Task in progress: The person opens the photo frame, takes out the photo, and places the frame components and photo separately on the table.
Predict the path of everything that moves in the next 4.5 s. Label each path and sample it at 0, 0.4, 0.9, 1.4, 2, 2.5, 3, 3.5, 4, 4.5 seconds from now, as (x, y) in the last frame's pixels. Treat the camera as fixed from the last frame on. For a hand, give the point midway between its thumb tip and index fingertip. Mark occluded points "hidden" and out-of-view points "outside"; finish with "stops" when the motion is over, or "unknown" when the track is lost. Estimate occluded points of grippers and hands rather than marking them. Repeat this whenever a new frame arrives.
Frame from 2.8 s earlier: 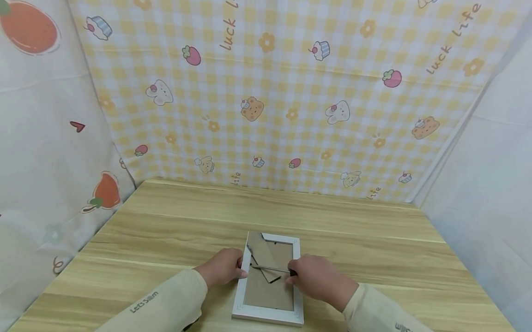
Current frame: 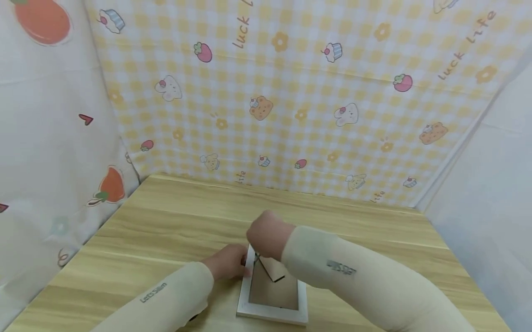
black and yellow screwdriver: (258, 255) (291, 251) (313, 258) (309, 271) (304, 270) (305, 263) (303, 259) (315, 268) (320, 284) (322, 288)
left hand: (244, 273) (242, 274) (242, 274) (242, 275) (244, 278) (251, 281) (253, 284) (238, 261) (236, 247) (242, 246)
right hand: (262, 245) (293, 263) (312, 268) (305, 285) (301, 282) (303, 274) (302, 270) (312, 280) (320, 298) (320, 302)

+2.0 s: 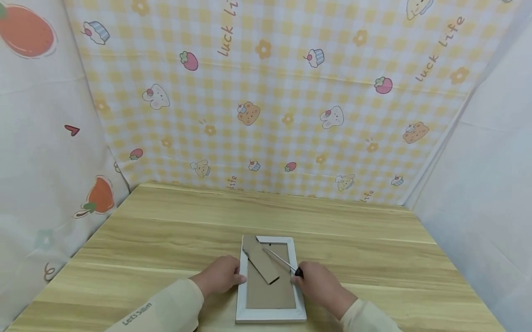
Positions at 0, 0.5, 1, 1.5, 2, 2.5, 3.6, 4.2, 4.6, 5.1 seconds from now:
black and yellow screwdriver: (296, 271) (297, 265) (295, 261) (306, 269) (312, 285) (314, 288) (317, 275) (317, 275) (326, 281) (321, 284)
left hand: (237, 283) (244, 286) (245, 289) (230, 266) (228, 252) (234, 250) (227, 265) (225, 273) (231, 262) (235, 264)
right hand: (293, 284) (295, 275) (295, 271) (304, 281) (312, 299) (312, 302) (315, 287) (314, 286) (327, 294) (320, 297)

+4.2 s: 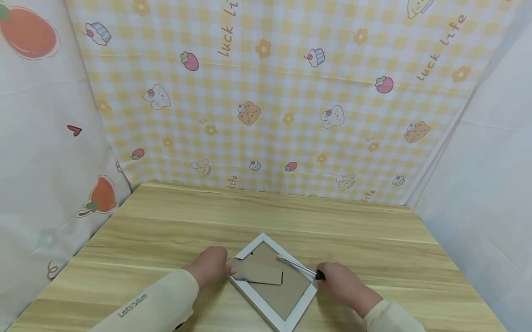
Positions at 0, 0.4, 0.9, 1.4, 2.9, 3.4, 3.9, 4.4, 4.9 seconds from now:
black and yellow screwdriver: (317, 274) (326, 281) (321, 283) (320, 276) (315, 270) (312, 284) (311, 278) (308, 275) (307, 271)
left hand: (225, 271) (231, 261) (235, 263) (235, 265) (231, 269) (233, 272) (232, 276) (229, 280) (231, 282)
right hand: (314, 285) (327, 293) (319, 296) (318, 289) (312, 283) (308, 296) (307, 292) (306, 288) (304, 284)

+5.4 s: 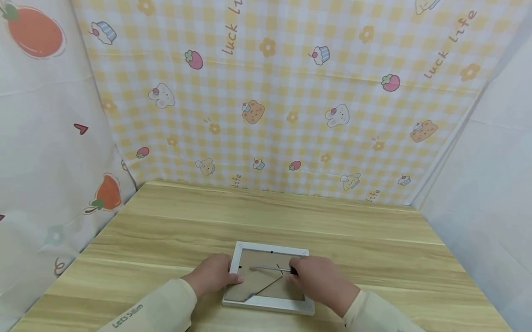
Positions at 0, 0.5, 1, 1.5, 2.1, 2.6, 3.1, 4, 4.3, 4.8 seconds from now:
white photo frame: (270, 277) (270, 276) (270, 276) (270, 276) (269, 276) (266, 291) (263, 297) (270, 276) stops
black and yellow screwdriver: (291, 270) (281, 270) (279, 268) (276, 265) (251, 258) (241, 220) (238, 218) (287, 252) (307, 262) (319, 280)
right hand: (288, 282) (279, 279) (278, 278) (279, 272) (259, 251) (239, 245) (235, 234) (288, 260) (303, 271) (313, 292)

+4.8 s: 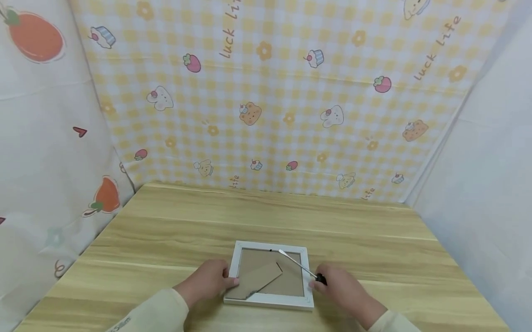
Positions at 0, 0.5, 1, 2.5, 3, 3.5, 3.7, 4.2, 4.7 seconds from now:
black and yellow screwdriver: (318, 277) (315, 288) (319, 286) (384, 265) (405, 262) (415, 261) (417, 263) stops
left hand: (228, 285) (228, 291) (234, 277) (277, 283) (284, 288) (285, 290) (285, 292) (281, 292) (275, 289)
right hand: (311, 288) (307, 300) (311, 298) (378, 273) (400, 272) (412, 272) (415, 273) (416, 274) (415, 261)

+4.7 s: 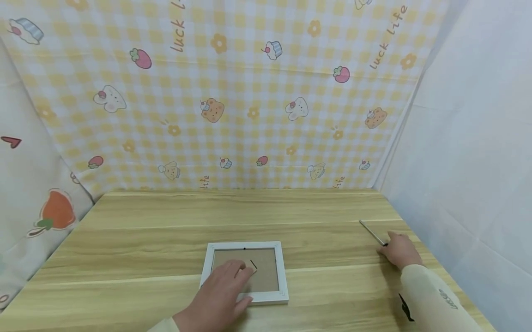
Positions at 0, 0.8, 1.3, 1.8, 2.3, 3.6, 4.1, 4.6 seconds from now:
left hand: (248, 288) (220, 280) (213, 288) (216, 299) (212, 302) (210, 303) (210, 300) (208, 298)
right hand: (382, 242) (343, 235) (312, 251) (294, 270) (287, 277) (256, 299) (252, 307) (254, 303)

